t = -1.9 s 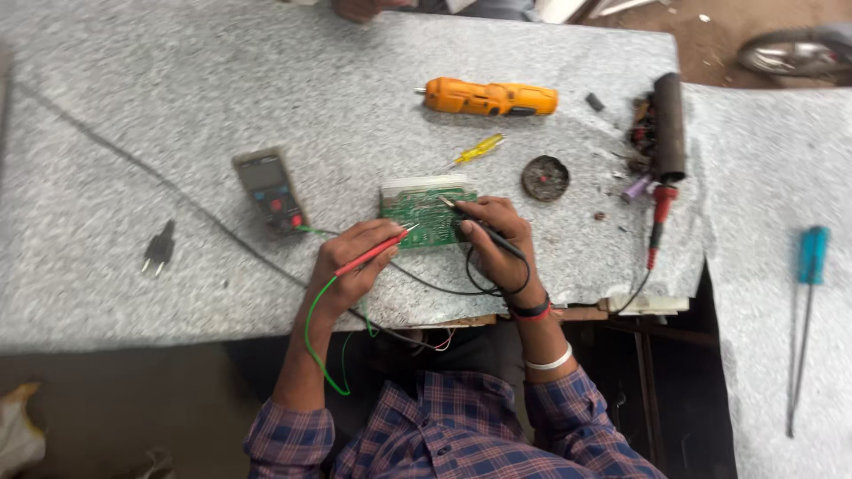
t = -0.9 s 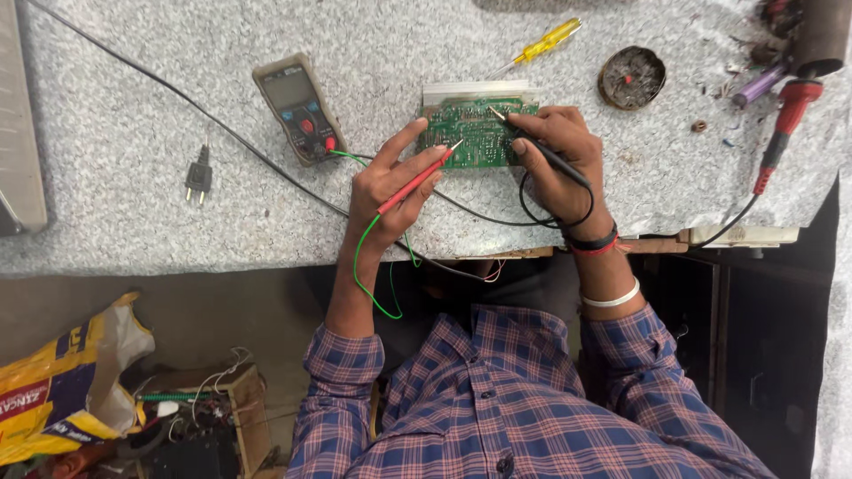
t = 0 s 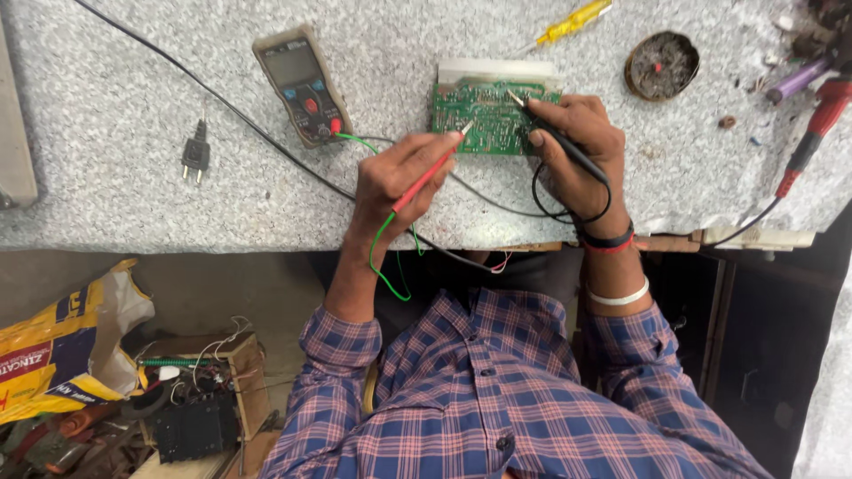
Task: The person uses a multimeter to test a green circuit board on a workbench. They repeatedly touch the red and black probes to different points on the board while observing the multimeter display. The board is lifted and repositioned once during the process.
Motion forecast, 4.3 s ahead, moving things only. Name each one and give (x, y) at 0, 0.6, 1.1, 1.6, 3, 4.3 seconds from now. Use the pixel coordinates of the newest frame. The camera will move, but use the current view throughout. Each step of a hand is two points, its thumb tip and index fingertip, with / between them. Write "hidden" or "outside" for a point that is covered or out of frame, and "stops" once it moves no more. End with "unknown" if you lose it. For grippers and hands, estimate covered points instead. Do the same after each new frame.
red multimeter probe: (427, 174) (425, 181) (425, 188) (423, 191) (422, 193) (423, 184)
left hand: (450, 162)/(455, 134) (444, 165)/(448, 141) (446, 172)/(447, 157) (445, 176)/(446, 159) (446, 177)/(445, 162) (452, 170)/(449, 152)

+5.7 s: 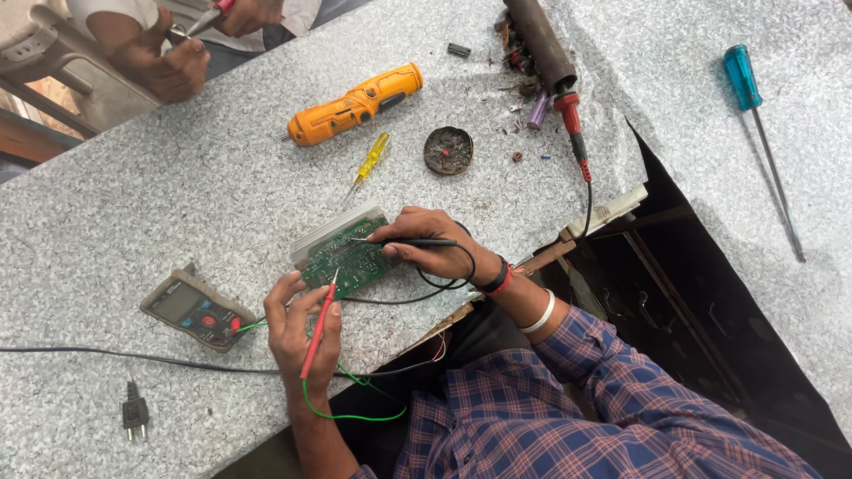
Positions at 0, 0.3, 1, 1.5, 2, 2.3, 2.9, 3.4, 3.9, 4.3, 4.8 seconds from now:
right hand: (386, 256)/(372, 242) (382, 260)/(367, 243) (380, 260)/(363, 243) (376, 263)/(361, 246) (381, 261)/(366, 244) (383, 262)/(368, 244) (390, 250)/(392, 236) (392, 241)/(393, 229) stops

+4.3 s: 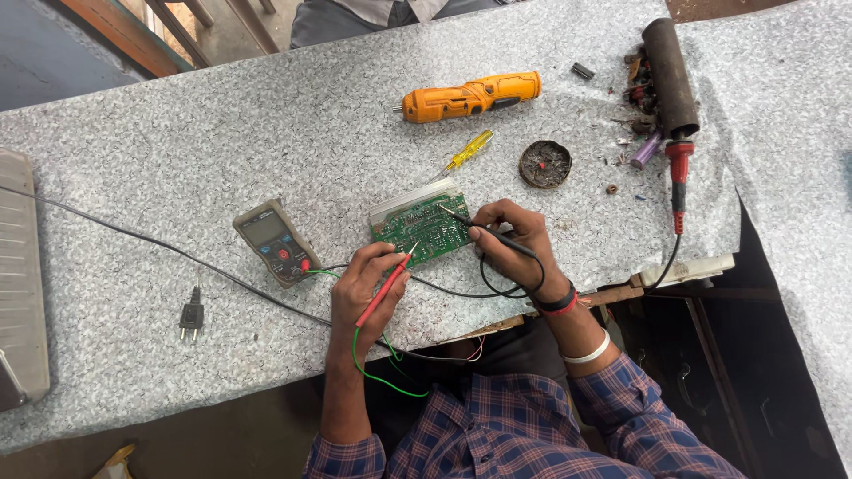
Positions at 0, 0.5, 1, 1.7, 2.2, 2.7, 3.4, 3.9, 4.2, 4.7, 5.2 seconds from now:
red multimeter probe: (385, 289) (384, 290) (384, 291) (385, 289) (385, 289) (386, 289) (385, 290) (384, 288) (348, 192) (375, 189) (381, 189)
black multimeter probe: (494, 234) (493, 234) (493, 235) (494, 234) (494, 234) (494, 234) (477, 237) (479, 235) (489, 136) (480, 160) (478, 157)
left hand: (406, 277)/(400, 256) (405, 276)/(400, 256) (406, 278)/(401, 258) (407, 276)/(402, 256) (409, 276)/(402, 255) (407, 276)/(402, 255) (407, 277)/(402, 256) (407, 276)/(402, 256) (385, 186)/(378, 186) (415, 184)/(409, 196) (419, 185)/(417, 183)
right hand: (473, 230)/(477, 226) (472, 232)/(476, 225) (472, 231)/(476, 224) (473, 232)/(474, 222) (473, 231)/(473, 220) (473, 233)/(473, 221) (466, 243)/(456, 222) (467, 243)/(454, 221) (477, 134)/(463, 120) (447, 188)/(439, 201) (450, 185)/(444, 201)

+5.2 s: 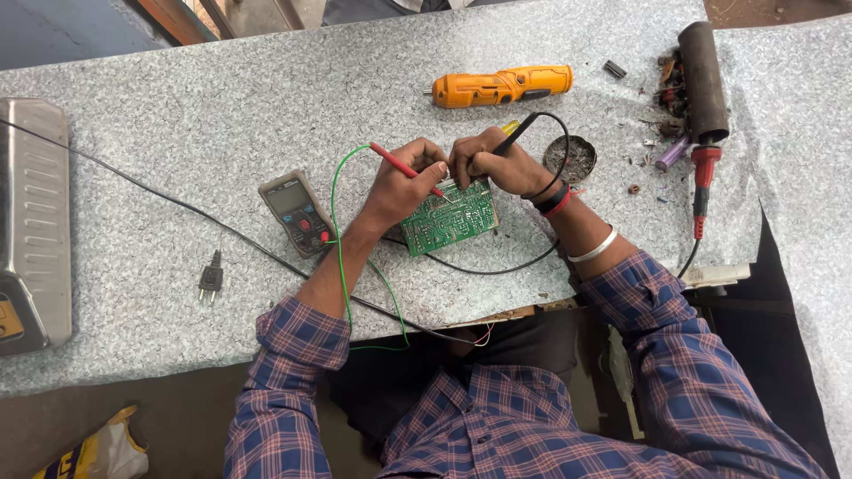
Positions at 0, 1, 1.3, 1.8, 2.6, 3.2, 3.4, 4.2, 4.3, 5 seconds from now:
left hand: (444, 167)/(443, 166) (444, 167)/(444, 166) (446, 169)/(445, 168) (445, 169)/(443, 168) (446, 169)/(445, 169) (447, 171)/(445, 169) (444, 175)/(444, 178) (447, 180)/(441, 188) (446, 178)/(437, 192) (443, 152)/(412, 184)
right hand: (476, 169)/(468, 185) (476, 176)/(461, 185) (474, 176)/(457, 171) (472, 177)/(461, 178) (470, 177)/(460, 179) (470, 177)/(461, 180) (470, 176)/(462, 182) (464, 179)/(462, 185) (468, 181)/(462, 184) (472, 175)/(461, 178)

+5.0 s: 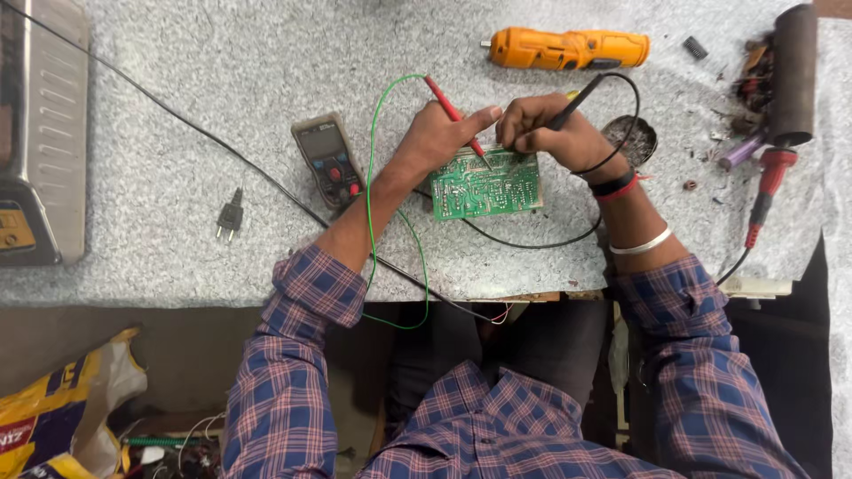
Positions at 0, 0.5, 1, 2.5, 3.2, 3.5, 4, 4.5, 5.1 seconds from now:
green circuit board: (486, 182) (485, 180) (485, 182) (486, 200) (488, 197) (491, 194) stops
black multimeter probe: (564, 113) (552, 133) (546, 135) (550, 137) (556, 131) (562, 124) (573, 97) (568, 95) (562, 99)
left hand: (494, 115)/(453, 146) (492, 114)/(456, 144) (490, 113)/(470, 139) (488, 121)/(471, 149) (489, 118)/(468, 147) (492, 115)/(475, 142) (502, 119)/(472, 148) (504, 113)/(477, 141) (496, 121)/(468, 152)
right hand: (524, 144)/(510, 146) (507, 166)/(509, 153) (503, 168)/(509, 160) (517, 181)/(516, 172) (521, 175)/(517, 166) (527, 165)/(523, 155) (526, 116)/(519, 107) (526, 102)/(512, 103) (521, 113)/(506, 108)

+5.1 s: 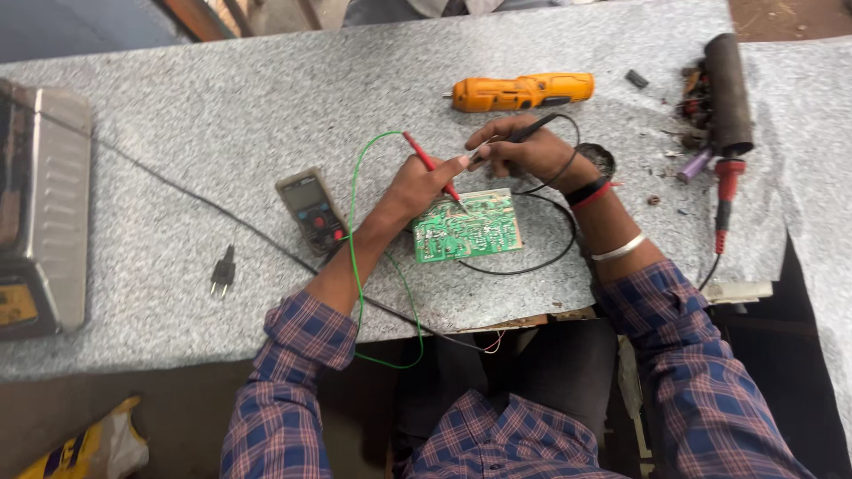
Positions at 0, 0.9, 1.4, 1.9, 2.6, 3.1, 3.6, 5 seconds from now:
black multimeter probe: (518, 136) (530, 127) (529, 128) (529, 128) (529, 130) (528, 131) (525, 134) (518, 160)
left hand: (463, 161)/(440, 191) (465, 160)/(452, 190) (465, 161)/(455, 186) stops
right hand: (482, 152)/(470, 148) (495, 137)/(490, 142) (496, 140)/(490, 145) (498, 140)/(493, 146) (497, 139)/(491, 146) (495, 143)/(491, 149) (492, 148)/(486, 153) (496, 186)/(486, 181)

